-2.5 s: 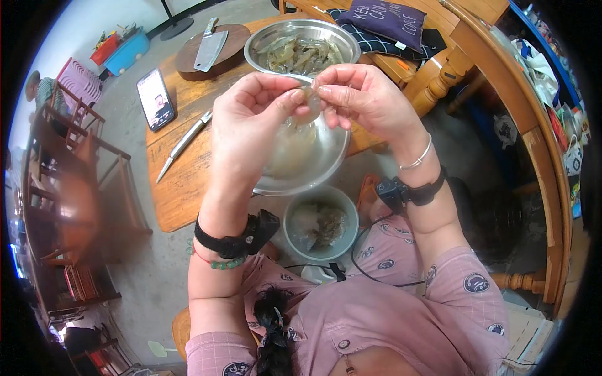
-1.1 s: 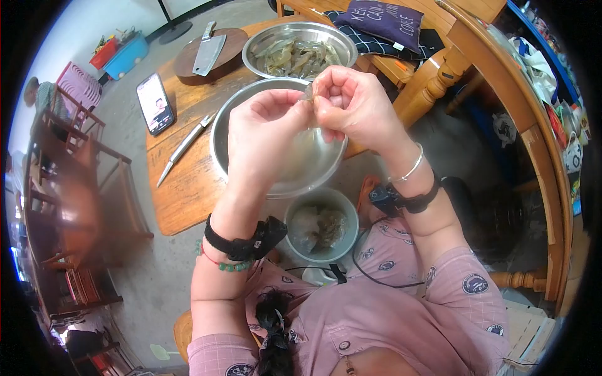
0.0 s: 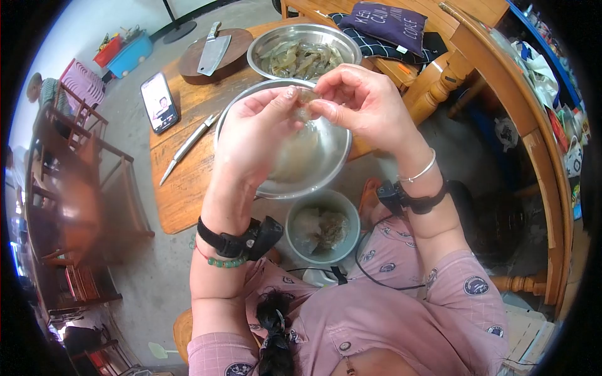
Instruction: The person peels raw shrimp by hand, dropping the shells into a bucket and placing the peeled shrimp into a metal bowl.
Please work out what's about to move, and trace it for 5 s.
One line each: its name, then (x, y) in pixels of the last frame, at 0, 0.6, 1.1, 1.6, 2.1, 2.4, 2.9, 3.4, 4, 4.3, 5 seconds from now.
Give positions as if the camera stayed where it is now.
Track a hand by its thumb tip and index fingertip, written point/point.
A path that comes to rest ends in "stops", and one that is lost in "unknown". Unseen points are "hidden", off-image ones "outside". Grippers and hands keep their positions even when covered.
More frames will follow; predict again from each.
left hand: (289, 91)/(304, 89) (271, 112)/(266, 102) (258, 94)/(255, 89) (272, 113)/(279, 93) (308, 116)/(310, 94) (338, 130)/(342, 105) (291, 105)/(289, 81) (298, 108)/(298, 92) (292, 105)/(295, 94) (264, 87)/(267, 78) (250, 83)/(254, 78)
right hand: (316, 104)/(320, 93) (347, 206)/(325, 200) (323, 207)/(323, 202) (326, 211)/(326, 208) (333, 221)/(335, 212) (353, 148)/(349, 138) (357, 214)/(343, 208) (325, 214)/(316, 208) (323, 223)/(318, 219) (344, 208)/(340, 202) (299, 50)/(291, 48)

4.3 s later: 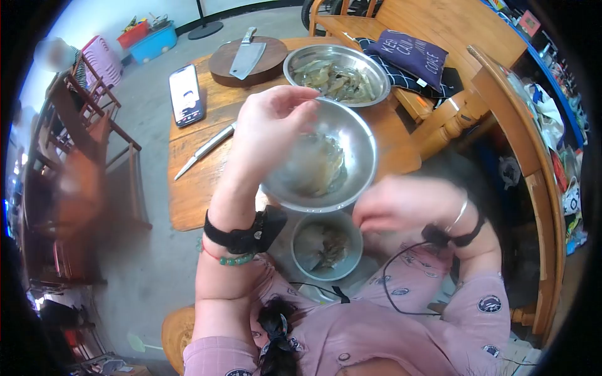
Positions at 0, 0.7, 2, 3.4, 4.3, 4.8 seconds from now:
raw grey shrimp: hidden (326, 77) (322, 110) (335, 131) (338, 130) (348, 137)
left hand: (313, 103)/(315, 95) (297, 96)/(299, 91) (337, 115)/(330, 114) (338, 132)/(332, 122) (339, 133)/(335, 123) (338, 122)/(341, 124)
right hand: (368, 226)/(365, 221) (333, 71)/(326, 68) (349, 132)/(346, 111) (343, 142)/(349, 129) (343, 142)/(354, 134) (353, 143)/(353, 140)

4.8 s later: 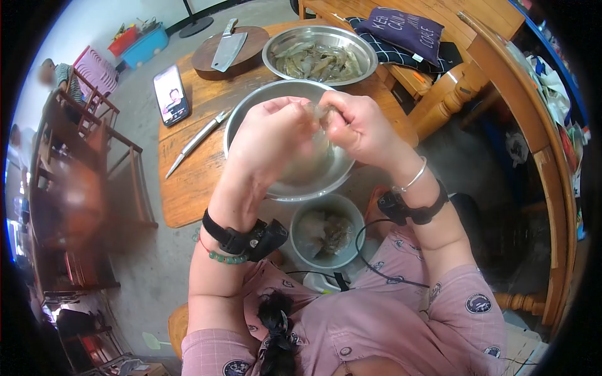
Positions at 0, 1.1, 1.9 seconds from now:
raw grey shrimp: (319, 118) (325, 140) hidden
left hand: (306, 102)/(312, 105) (315, 134)/(311, 124) (284, 118)/(295, 107)
right hand: (324, 124)/(325, 120) (336, 148)/(346, 140) (368, 138)/(378, 136)

